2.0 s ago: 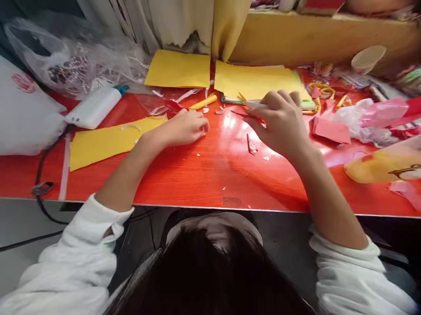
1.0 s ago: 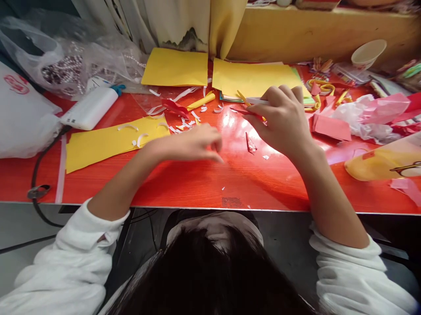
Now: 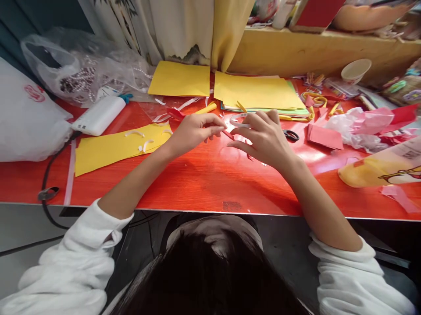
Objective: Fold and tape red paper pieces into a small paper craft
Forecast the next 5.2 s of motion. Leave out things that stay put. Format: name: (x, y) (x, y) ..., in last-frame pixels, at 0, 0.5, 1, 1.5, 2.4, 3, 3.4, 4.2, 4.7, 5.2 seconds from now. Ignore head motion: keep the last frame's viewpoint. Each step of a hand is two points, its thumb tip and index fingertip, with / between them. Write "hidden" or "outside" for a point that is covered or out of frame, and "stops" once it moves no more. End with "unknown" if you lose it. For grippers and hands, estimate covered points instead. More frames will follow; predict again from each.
white tape roll: (239, 122) (256, 105) (234, 120) (234, 120) (236, 114) (232, 118) (235, 128) (250, 142) (255, 160) (241, 151)
folded red paper piece: (228, 135) (221, 161) (219, 160) (219, 160) (219, 160) (219, 160) (219, 160) (219, 160) (219, 160) (217, 158)
left hand: (223, 128)/(226, 130) (216, 153)/(217, 155) (212, 115)/(217, 105) (222, 118)/(230, 108) (232, 129)/(228, 123) (231, 126)/(233, 116) (228, 125)/(234, 126) (235, 142)/(249, 136) (232, 134)/(234, 137) (217, 159)/(214, 155)
right hand: (229, 144)/(231, 135) (260, 117)/(254, 88) (247, 126)/(242, 105) (247, 125)/(236, 130) (229, 139)/(227, 143) (235, 133)/(232, 142) (243, 128)/(246, 144) (245, 130)/(237, 123) (239, 146)/(232, 151) (251, 132)/(246, 137)

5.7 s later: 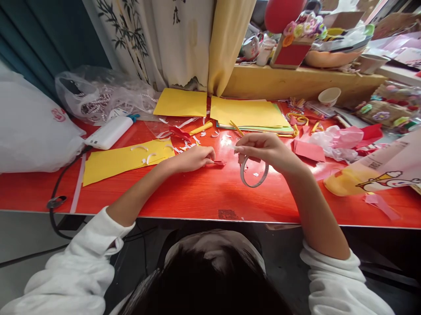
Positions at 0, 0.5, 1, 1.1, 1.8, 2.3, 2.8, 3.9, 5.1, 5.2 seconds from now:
white tape roll: (254, 170) (247, 167) (245, 167) (246, 163) (237, 170) (232, 171) (232, 172) (237, 173) (241, 176) (241, 176)
folded red paper piece: (216, 163) (223, 152) (221, 149) (222, 153) (222, 146) (220, 140) (220, 141) (218, 145) (220, 149) (220, 149)
left hand: (211, 161)/(214, 162) (215, 149)/(212, 157) (217, 147)/(219, 151) (216, 146)/(217, 152) (226, 144)/(221, 141) (223, 142)/(215, 150) (225, 144)/(217, 153) (218, 132)/(221, 145) (223, 137)/(227, 150) (222, 135)/(227, 151)
right hand: (239, 149)/(236, 153) (229, 148)/(229, 152) (228, 149)/(229, 154) (233, 141)/(232, 144) (224, 150)/(228, 144) (219, 152)/(225, 142) (219, 152)/(225, 142) (224, 145)/(225, 153) (223, 148)/(228, 157) (224, 148)/(228, 156)

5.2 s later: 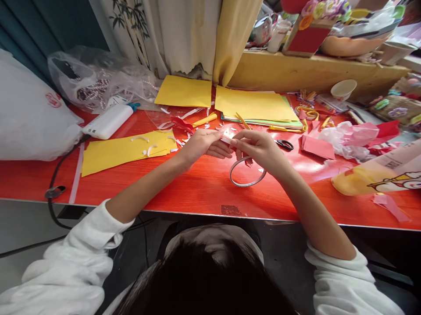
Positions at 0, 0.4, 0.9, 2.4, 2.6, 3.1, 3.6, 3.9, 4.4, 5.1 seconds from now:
white tape roll: (248, 171) (248, 172) (248, 172) (255, 172) (255, 173) (257, 168) stops
left hand: (229, 127)/(234, 144) (230, 130)/(234, 146) (231, 130)/(235, 145) (230, 140)/(234, 150) (231, 140)/(234, 150) (226, 129)/(228, 140) (224, 126)/(227, 137) stops
right hand: (231, 141)/(234, 150) (230, 142)/(233, 151) (229, 141)/(233, 152) (233, 148)/(240, 160) (233, 148)/(240, 160) (236, 146)/(238, 157) stops

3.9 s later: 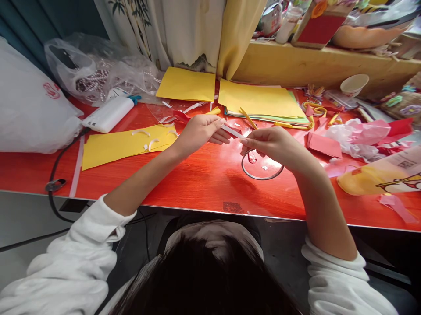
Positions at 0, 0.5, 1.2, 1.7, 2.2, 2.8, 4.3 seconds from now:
folded red paper piece: (230, 132) (230, 131) (230, 132) (230, 132) (231, 132) (230, 135) (232, 146)
left hand: (228, 120)/(231, 131) (228, 119)/(234, 127) (227, 119)/(232, 130) (226, 119)/(231, 129) (226, 119)/(231, 129) (228, 125)/(232, 135) (235, 145)/(232, 150)
right hand: (240, 139)/(244, 153) (242, 139)/(244, 152) (240, 139)/(244, 153) (241, 140)/(243, 153) (242, 139)/(244, 153) (241, 143)/(243, 155) (239, 149)/(243, 160)

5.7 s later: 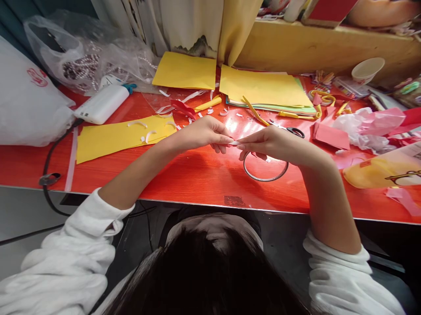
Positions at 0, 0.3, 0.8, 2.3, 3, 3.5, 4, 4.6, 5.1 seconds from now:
white tape roll: (265, 164) (264, 167) (261, 159) (251, 129) (255, 131) (260, 108) (292, 77) (313, 63) (249, 94)
folded red paper piece: (232, 143) (228, 142) (220, 135) (219, 123) (225, 132) (217, 124) (225, 116) (229, 131) (220, 166)
left hand: (234, 143)/(232, 148) (231, 142)/(228, 146) (226, 133)/(222, 139) (224, 119)/(225, 124) (229, 134)/(225, 138) (231, 110)/(232, 119) (224, 123)/(234, 112) (230, 143)/(239, 136) (244, 132)/(253, 117)
right hand: (239, 146)/(236, 153) (238, 147)/(234, 156) (239, 148)/(239, 116) (254, 121)/(252, 134) (248, 131)/(249, 143) (251, 127)/(249, 135) (267, 114)/(255, 103) (270, 109)/(261, 102) (245, 125)/(233, 123)

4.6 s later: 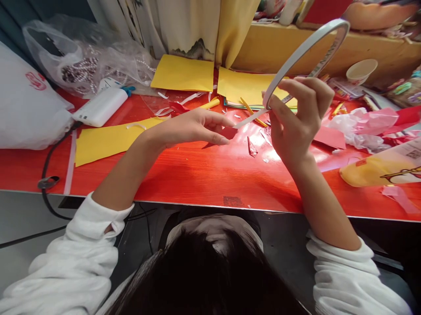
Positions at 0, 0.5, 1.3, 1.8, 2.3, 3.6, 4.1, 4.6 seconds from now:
white tape roll: (306, 66) (246, 97) (261, 96) (265, 101) (267, 108) (253, 94) (248, 91) (245, 87)
folded red paper piece: (227, 132) (219, 167) (208, 156) (217, 157) (220, 157) (221, 150) (224, 148) (215, 144)
black-handled scissors: hidden hidden hidden hidden hidden (280, 134) (288, 124) (287, 129)
left hand: (227, 144)/(236, 138) (241, 134)/(249, 118) (222, 81)/(252, 130) (226, 84)/(256, 134) (232, 86)/(256, 144) (229, 123)/(249, 127) (228, 128)/(250, 118) (224, 131)/(248, 116)
right hand: (266, 111)/(257, 104) (242, 126)/(230, 124) (246, 124)/(233, 120) (255, 122)/(245, 116) (260, 123)/(251, 112) (283, 139)/(290, 143) (293, 121)/(284, 115) (303, 156)/(254, 132)

